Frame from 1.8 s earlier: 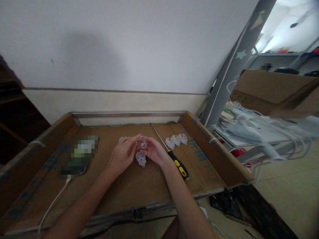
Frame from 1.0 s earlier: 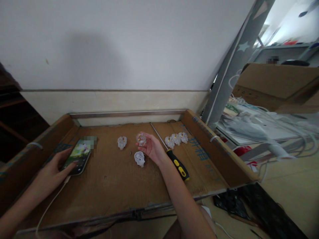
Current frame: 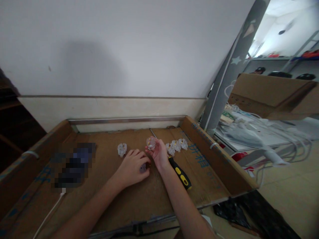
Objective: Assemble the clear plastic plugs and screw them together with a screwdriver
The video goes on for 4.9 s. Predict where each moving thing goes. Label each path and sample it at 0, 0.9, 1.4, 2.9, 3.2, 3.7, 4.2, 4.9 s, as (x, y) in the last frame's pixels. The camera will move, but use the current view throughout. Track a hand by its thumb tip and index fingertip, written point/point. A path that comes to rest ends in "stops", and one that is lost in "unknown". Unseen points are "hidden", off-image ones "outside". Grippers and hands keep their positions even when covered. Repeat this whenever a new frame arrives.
clear plastic plug body with metal prongs: (151, 143) (145, 146) (142, 147) (139, 153) (141, 149) (142, 148) (143, 148) (145, 146)
left hand: (147, 168)/(150, 165) (135, 147)/(137, 145) (138, 151)/(139, 149) (112, 149)/(108, 139) (70, 163)/(68, 155) (73, 168)/(70, 157) (76, 155)/(71, 144) (138, 170)/(140, 159)
right hand: (156, 139)/(153, 137) (149, 142)/(146, 139) (146, 146)/(144, 140) (142, 147)/(137, 144) (144, 146)/(140, 143) (145, 144)/(141, 142) (147, 145)/(143, 141) (149, 143)/(146, 140)

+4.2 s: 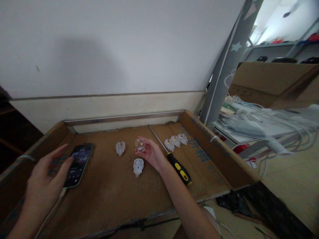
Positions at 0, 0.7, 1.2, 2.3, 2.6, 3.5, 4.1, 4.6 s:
clear plastic plug body with metal prongs: (140, 145) (142, 144) (142, 143) (142, 142) (138, 145) (137, 146) (132, 149) (130, 149)
translucent plastic plug cover: (138, 167) (139, 166) (138, 166) (138, 166) (137, 165) (130, 148) stops
left hand: (71, 156)/(66, 146) (136, 169)/(138, 157) (138, 177)/(138, 158) (103, 160)/(103, 148) (140, 177)/(139, 159) (134, 156)/(131, 141) (132, 156)/(131, 142) (128, 147)/(130, 141)
right hand: (144, 142)/(140, 138) (146, 141)/(143, 137) (146, 140)/(142, 138) (145, 138)/(143, 136) (143, 143)/(144, 139) (139, 142)/(139, 139) (132, 150)/(130, 144) (133, 149)/(130, 141)

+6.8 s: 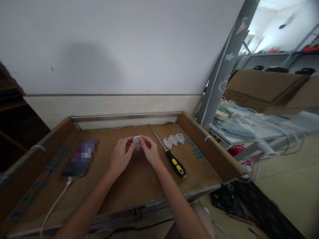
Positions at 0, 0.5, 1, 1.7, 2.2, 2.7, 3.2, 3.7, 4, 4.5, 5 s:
clear plastic plug body with metal prongs: (137, 143) (135, 147) (135, 151) (134, 150) (135, 149) (128, 146) (117, 141) (116, 140) (116, 141) (131, 152) (141, 163)
translucent plastic plug cover: (137, 141) (135, 146) (135, 150) (134, 148) (135, 147) (127, 144) (116, 139) (115, 139) (115, 139) (131, 150) (141, 161)
black and yellow screwdriver: (169, 155) (169, 155) (169, 155) (169, 155) (169, 155) (169, 155) (193, 149) (191, 165) (175, 161) (203, 154) (214, 151)
tiny metal screw: hidden hidden hidden hidden hidden hidden hidden hidden (123, 160) (135, 155) (131, 155)
left hand: (136, 142)/(136, 140) (133, 144)/(133, 144) (133, 144)/(135, 145) (133, 144)/(134, 146) (133, 144)/(134, 145) (123, 140)/(125, 139) (112, 138)/(109, 133) (109, 137)/(107, 133) (110, 137)/(109, 134) (127, 145)/(129, 142) (137, 153)/(139, 150)
right hand: (140, 139)/(138, 137) (137, 141)/(136, 145) (135, 144)/(135, 145) (135, 144)/(136, 144) (137, 143)/(138, 144) (151, 155)/(154, 145) (208, 153)/(206, 144) (228, 145)/(220, 156) (201, 144)/(199, 152) (247, 133)/(235, 144) (287, 116)/(259, 132)

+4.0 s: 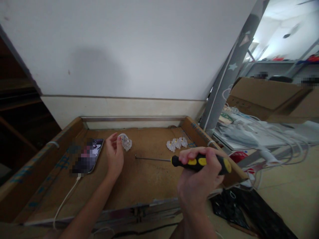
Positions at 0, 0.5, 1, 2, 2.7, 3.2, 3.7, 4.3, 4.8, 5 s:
clear plastic plug body with metal prongs: (124, 141) (138, 152) (146, 163) (145, 163) (145, 163) (145, 163) (145, 163) (145, 162) (145, 159) (146, 159)
translucent plastic plug cover: (123, 139) (138, 151) (146, 162) (145, 162) (145, 162) (145, 161) (145, 162) (145, 161) stops
black and yellow screwdriver: (183, 161) (208, 157) (213, 153) (213, 154) (210, 156) (198, 147) hidden (176, 125) (170, 125) (171, 127)
tiny metal screw: (136, 158) (147, 154) (145, 154) (147, 153) (145, 155) hidden hidden hidden hidden hidden
left hand: (119, 137)/(117, 134) (134, 145)/(136, 143) (143, 154)/(145, 151) (147, 156)/(147, 156) (147, 157)/(149, 157) (148, 157)/(148, 157) (147, 157)/(148, 156) (147, 158)/(147, 152) (148, 164)/(147, 151) (148, 164)/(148, 151)
right hand: (207, 148)/(205, 155) (247, 139)/(237, 148) (278, 128)/(257, 139) (289, 132)/(263, 142) (283, 134)/(257, 144) (264, 128)/(247, 136) (251, 118)/(237, 127) (203, 91)/(204, 107) (187, 90)/(188, 107) (186, 88)/(187, 109)

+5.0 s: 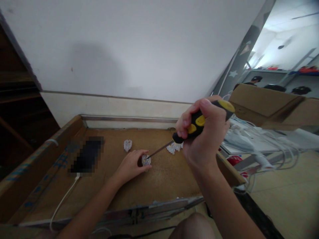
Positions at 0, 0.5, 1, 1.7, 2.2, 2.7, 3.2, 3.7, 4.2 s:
clear plastic plug body with metal prongs: (146, 161) (147, 161) (147, 163) (148, 161) (148, 164) (148, 163) (144, 168) (142, 173) (142, 173)
translucent plastic plug cover: (146, 160) (147, 160) (147, 162) (148, 161) (148, 163) (148, 162) (144, 168) (142, 172) (142, 172)
black and yellow screwdriver: (187, 132) (181, 134) (161, 121) (164, 106) (157, 121) (160, 116) (150, 113) (155, 123) (152, 126)
left hand: (149, 166)/(148, 153) (149, 167)/(149, 153) (150, 167)/(150, 156) (152, 166)/(151, 156) (152, 166)/(150, 156) (151, 165)/(150, 156) (147, 172)/(147, 163) (144, 176)/(144, 165) (143, 176)/(143, 165)
right hand: (200, 94)/(198, 115) (190, 98)/(191, 116) (169, 84)/(167, 93) (157, 79)/(152, 91) (154, 86)/(156, 98) (165, 77)/(145, 89) (142, 90)/(140, 95) (146, 110)/(149, 100) (145, 115)/(141, 105)

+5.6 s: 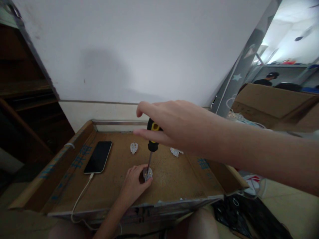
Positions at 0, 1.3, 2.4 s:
right hand: (138, 133)/(135, 118) (145, 136)/(141, 121) (150, 139)/(146, 128)

